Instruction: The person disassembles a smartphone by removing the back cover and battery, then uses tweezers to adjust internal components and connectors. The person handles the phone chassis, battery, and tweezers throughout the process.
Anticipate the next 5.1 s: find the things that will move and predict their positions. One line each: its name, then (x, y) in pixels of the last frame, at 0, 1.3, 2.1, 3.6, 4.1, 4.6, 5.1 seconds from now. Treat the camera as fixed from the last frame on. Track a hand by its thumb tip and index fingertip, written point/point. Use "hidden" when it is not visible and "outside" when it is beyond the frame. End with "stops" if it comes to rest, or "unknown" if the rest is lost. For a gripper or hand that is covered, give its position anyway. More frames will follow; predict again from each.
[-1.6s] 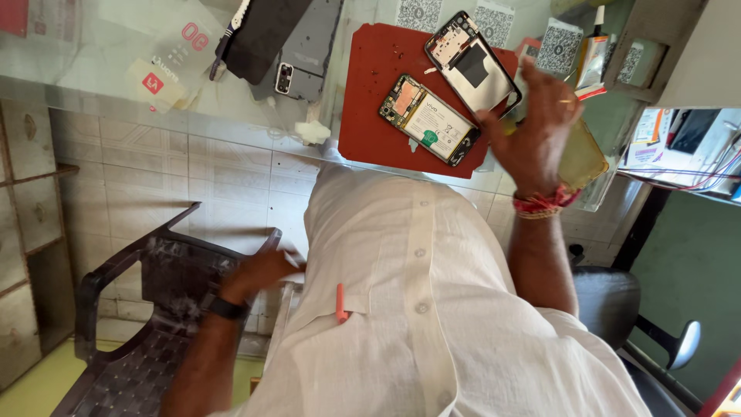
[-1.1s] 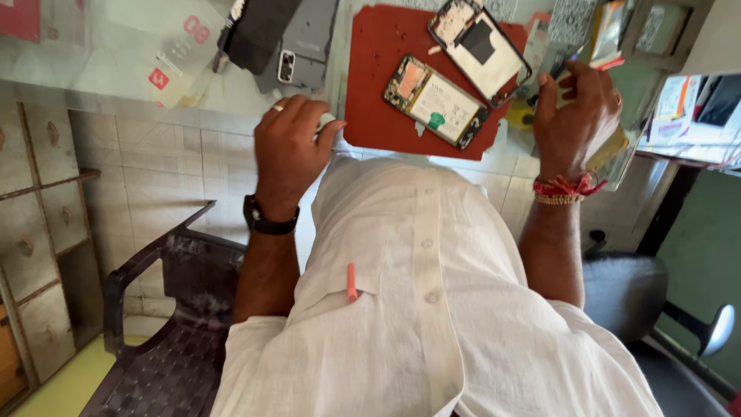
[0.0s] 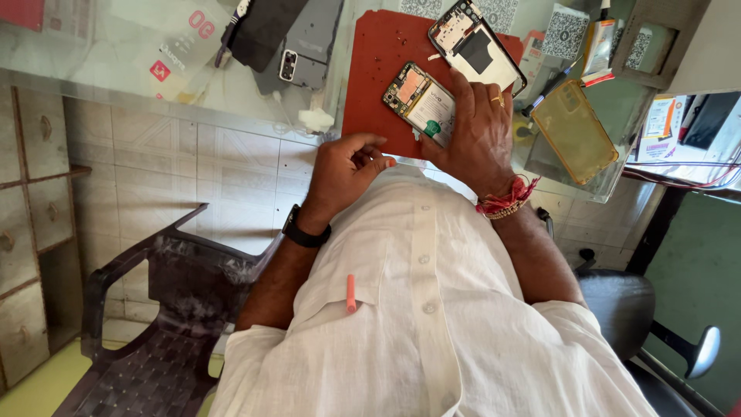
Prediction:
phone chassis: (431, 109) (423, 130) (419, 146) (423, 117) (418, 116) (415, 128) (412, 143)
white battery with yellow edges: (435, 115) (424, 143) (418, 156) (427, 128) (424, 127) (419, 135) (415, 148)
left hand: (391, 161)/(384, 141) (392, 99)/(453, 112) (407, 105)/(457, 128) (390, 101)/(446, 91) (404, 118)/(434, 78) (389, 133)/(438, 93) (405, 135)/(437, 94)
right hand: (425, 138)/(457, 68) (456, 106)/(465, 92) (457, 119)/(443, 124) (436, 143)/(443, 139) (417, 153)/(432, 143) (416, 152)/(426, 156) (404, 173)/(422, 173)

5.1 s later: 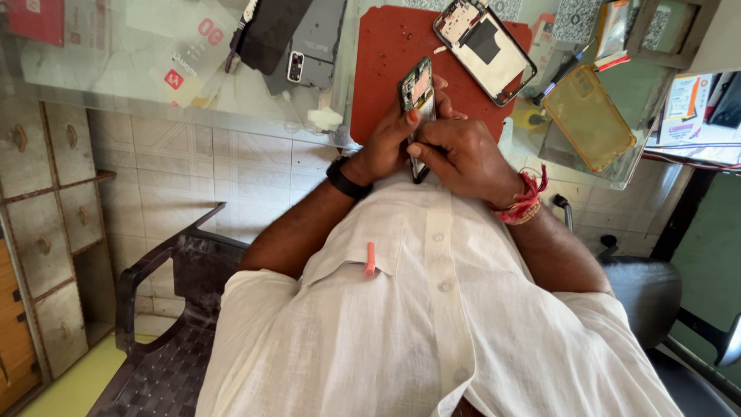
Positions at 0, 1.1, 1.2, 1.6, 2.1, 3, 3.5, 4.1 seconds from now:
left hand: (413, 110)/(444, 75) (420, 117)/(440, 76) (419, 119)/(439, 76) (420, 119)/(437, 76) (422, 122)/(436, 76) (438, 133)/(448, 85) (430, 142)/(443, 93) (430, 149)/(443, 99)
right hand: (412, 151)/(430, 152) (418, 155)/(429, 168) (418, 156)/(429, 170) (420, 155)/(429, 170) (421, 158)/(432, 172) (426, 148)/(428, 155) (425, 151)/(434, 164) (429, 153)/(436, 166)

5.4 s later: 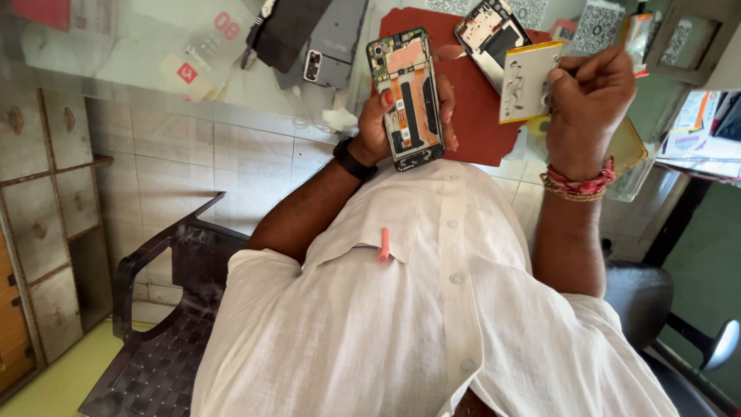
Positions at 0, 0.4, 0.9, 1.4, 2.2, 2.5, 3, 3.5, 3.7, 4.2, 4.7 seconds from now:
phone chassis: (405, 100) (404, 88) (417, 90) (405, 100) (365, 89) (379, 91) (420, 99) (426, 102) (428, 108) (435, 92) (424, 62)
white battery with yellow edges: (531, 81) (548, 67) (544, 73) (538, 67) (538, 69) (515, 73) (505, 76) stops
left hand: (390, 97)/(455, 52) (385, 80)/(453, 36) (388, 73)/(463, 33) (389, 90)/(437, 42) (299, 73)/(392, 38) (326, 64)/(415, 50) (380, 69)/(440, 59) (389, 74)/(436, 96) (394, 71)/(438, 98) (399, 57)/(453, 50) (374, 37)/(455, 10)
right hand: (557, 71)/(580, 72) (566, 56)/(572, 29) (572, 44)/(555, 44) (556, 55)/(549, 45) (546, 59)/(564, 32) (524, 59)/(535, 36) (437, 80)/(449, 58) (432, 81)/(436, 69) (439, 80)/(432, 83) (432, 85)/(442, 71) (432, 154)/(450, 109)

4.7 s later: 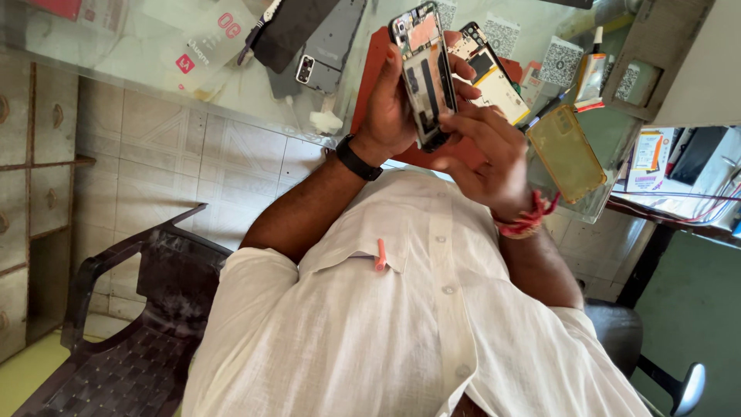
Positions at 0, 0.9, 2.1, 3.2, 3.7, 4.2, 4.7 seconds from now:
phone chassis: (425, 78) (432, 88) (418, 86) (440, 77) (460, 71) (462, 73) (479, 97)
display panel with orange flex cable: hidden hidden (406, 89) (402, 84) (414, 69) (413, 68) (405, 72)
left hand: (382, 50)/(454, 35) (422, 82)/(430, 37) (411, 97)/(423, 61) (409, 101)/(417, 61) (429, 109)/(426, 67) (419, 97)/(421, 76) (430, 106)/(436, 81)
right hand: (429, 160)/(448, 120) (451, 132)/(457, 126) (427, 141)/(456, 90) (467, 135)/(471, 87) (482, 135)/(475, 82) (475, 143)/(473, 82) (443, 154)/(466, 83)

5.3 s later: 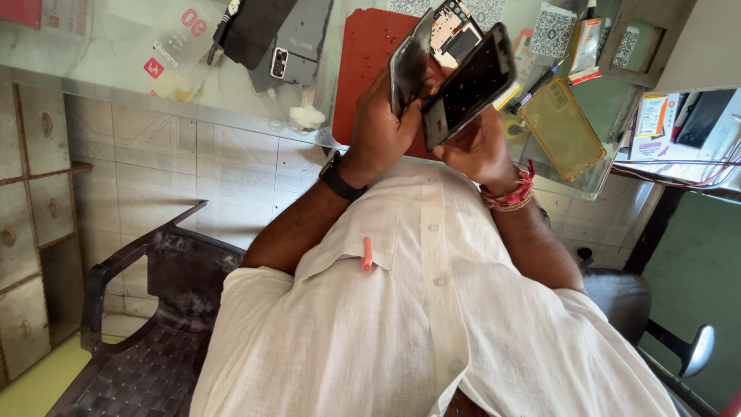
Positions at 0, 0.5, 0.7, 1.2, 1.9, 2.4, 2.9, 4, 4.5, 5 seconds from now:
phone chassis: (469, 87) (505, 81) (522, 78) (501, 76) (435, 90) (451, 70) (429, 86) (475, 89) (465, 83) (481, 78)
display panel with orange flex cable: (410, 66) (379, 63) (379, 62) (370, 63) (349, 72) (308, 67) (241, 77) (295, 72) (287, 78) (240, 28)
left hand: (416, 100)/(419, 70) (409, 101)/(413, 68) (406, 101)/(408, 57) (333, 70)/(396, 35) (307, 65)/(389, 40) (298, 74)/(335, 47) (258, 76)/(247, 55) (290, 70)/(286, 30) (285, 77)/(278, 42) (240, 28)/outside
right hand: (434, 144)/(450, 72) (472, 149)/(465, 69) (479, 147)/(480, 60) (515, 129)/(486, 77) (484, 106)/(454, 91) (489, 93)/(466, 76) (476, 103)/(458, 94) (495, 97)/(502, 92) (478, 107)/(481, 103) (473, 124)/(473, 126)

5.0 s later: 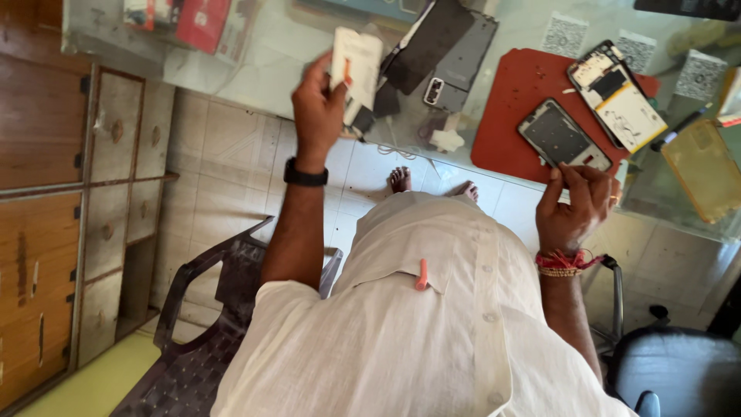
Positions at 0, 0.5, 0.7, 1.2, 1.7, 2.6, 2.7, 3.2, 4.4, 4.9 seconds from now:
phone chassis: (564, 140) (564, 140) (564, 140) (564, 140) (564, 140) (564, 140) (564, 140) (564, 140) (497, 118) (462, 129)
white battery with yellow edges: (631, 117) (631, 117) (631, 117) (631, 117) (631, 117) (631, 117) (631, 117) (580, 92) stops
display panel with orange flex cable: (354, 81) (355, 55) (376, 19) stops
phone back cover frame: (616, 96) (616, 96) (616, 96) (616, 96) (616, 96) (616, 96) (616, 96) (577, 70) stops
dark blue tweezers: (682, 126) (682, 126) (682, 126) (682, 126) (682, 126) (668, 37) (665, 47) (611, 87) (523, 145) (516, 106)
left hand: (347, 77)/(333, 46) (322, 61)/(311, 62) (385, 105)/(366, 106) (408, 120)/(405, 113) (414, 122)/(417, 114) (409, 116)/(411, 111) (410, 116)/(420, 108) (440, 139)/(422, 138) (458, 141)/(442, 107) (430, 114)/(430, 88)
right hand: (560, 167)/(560, 169) (625, 165)/(620, 174) (649, 155)/(650, 161) (622, 163)/(678, 122) (593, 125)/(641, 96) (631, 47)/(636, 54) (624, 55)/(628, 55) (565, 98)/(598, 74) (496, 162)/(532, 127) (504, 112)/(508, 88)

